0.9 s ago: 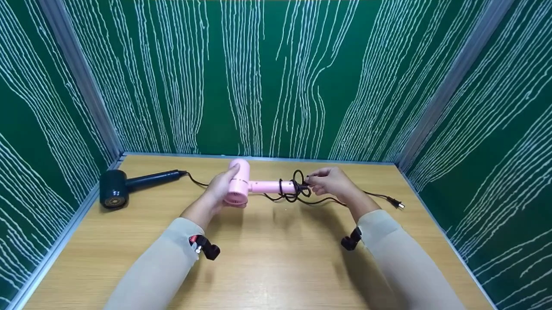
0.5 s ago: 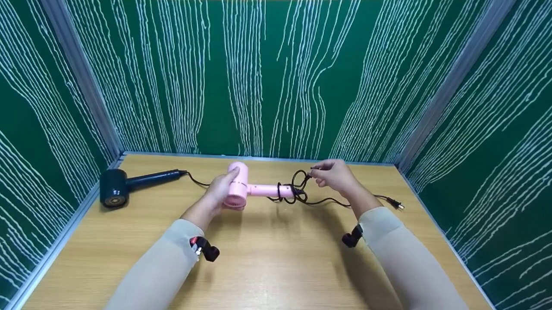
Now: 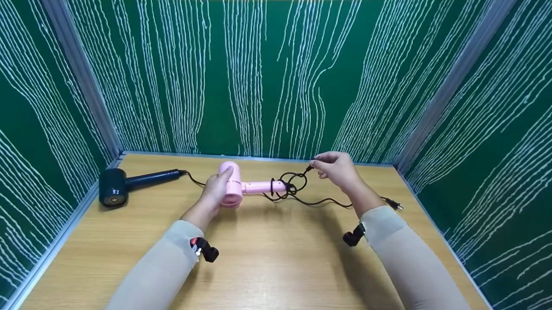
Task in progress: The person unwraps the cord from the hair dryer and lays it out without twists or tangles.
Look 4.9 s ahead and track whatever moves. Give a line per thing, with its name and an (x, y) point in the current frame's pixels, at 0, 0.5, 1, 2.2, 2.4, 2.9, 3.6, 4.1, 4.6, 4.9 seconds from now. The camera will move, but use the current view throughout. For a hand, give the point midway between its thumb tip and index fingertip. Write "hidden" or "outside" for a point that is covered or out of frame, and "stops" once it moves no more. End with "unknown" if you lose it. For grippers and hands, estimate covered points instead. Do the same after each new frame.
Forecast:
pink hair dryer with black cord: (241, 188) (234, 181) (232, 180) (240, 179) (238, 181) (232, 185) (226, 177) (223, 173) (225, 173) (226, 179)
left hand: (241, 171) (231, 167) (228, 165) (240, 161) (240, 162) (236, 165) (221, 158) (216, 159) (222, 157) (226, 161)
right hand: (323, 160) (323, 156) (327, 154) (326, 166) (330, 165) (335, 158) (336, 149) (338, 154) (339, 159) (339, 160)

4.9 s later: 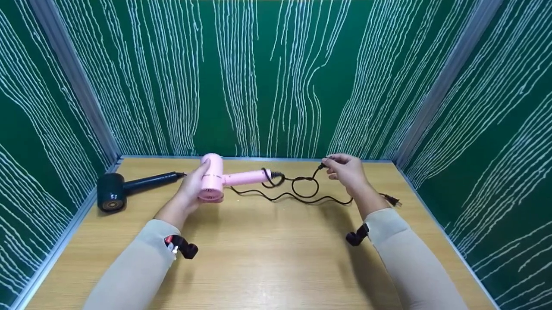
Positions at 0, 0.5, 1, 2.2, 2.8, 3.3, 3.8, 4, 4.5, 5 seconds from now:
pink hair dryer with black cord: (223, 180) (223, 186) (221, 188) (168, 196) (140, 214) (128, 224) stops
left hand: (221, 162) (225, 166) (222, 165) (157, 180) (125, 197) (122, 209) stops
right hand: (335, 158) (339, 144) (351, 128) (409, 151) (435, 167) (439, 187) (419, 212) (415, 216) (409, 220) (401, 225)

